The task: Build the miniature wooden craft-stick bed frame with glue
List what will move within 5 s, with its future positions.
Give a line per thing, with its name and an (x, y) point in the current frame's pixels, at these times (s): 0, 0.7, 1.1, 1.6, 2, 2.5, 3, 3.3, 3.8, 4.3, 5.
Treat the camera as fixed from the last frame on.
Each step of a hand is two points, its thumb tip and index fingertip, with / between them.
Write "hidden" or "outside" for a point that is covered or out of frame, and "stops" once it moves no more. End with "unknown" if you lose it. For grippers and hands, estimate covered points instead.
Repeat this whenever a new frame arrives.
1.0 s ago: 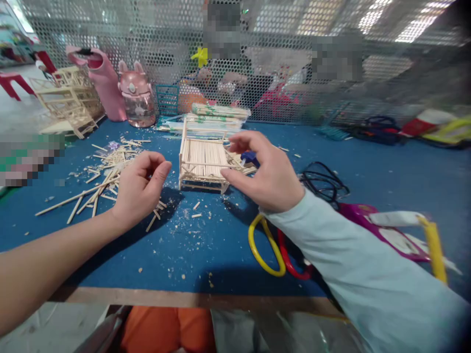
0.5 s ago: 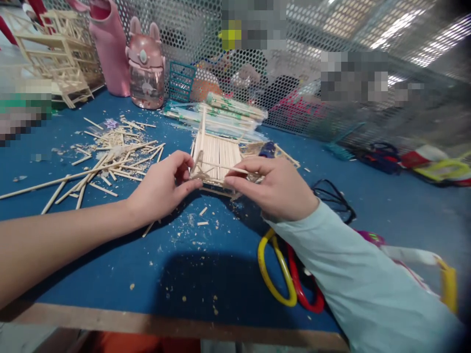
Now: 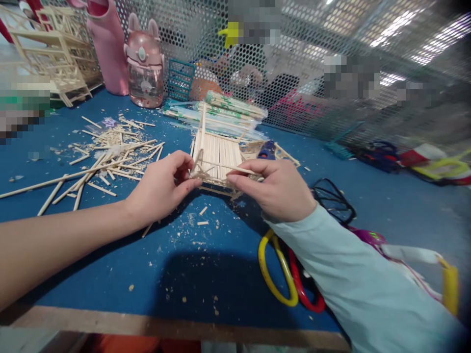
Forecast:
miniature wooden stick bed frame: (218, 162) (219, 161) (233, 161) (225, 155) (228, 156) (222, 157) stops
left hand: (197, 181)/(192, 175) (183, 183)/(189, 170) (226, 184)/(244, 156) (219, 186)/(219, 169) (224, 185)/(221, 184) (227, 184)/(226, 184) (227, 180)/(229, 181) (227, 181)/(232, 182) (227, 180)/(233, 181) (226, 180)/(231, 180) (231, 179)/(231, 182)
right hand: (228, 176)/(227, 181) (249, 184)/(236, 160) (233, 192)/(228, 171) (244, 189)/(242, 159) (251, 190)/(237, 188) (235, 183)/(225, 180) stops

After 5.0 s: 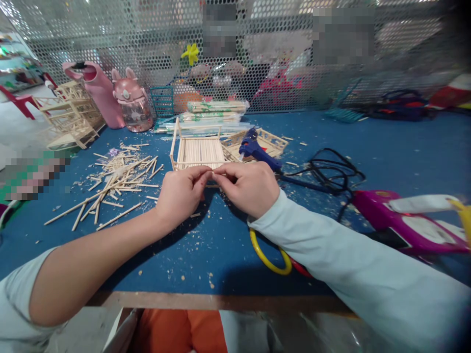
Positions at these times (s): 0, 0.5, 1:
right hand: (214, 174)/(211, 176) (231, 164)/(230, 170) (219, 174)/(217, 175)

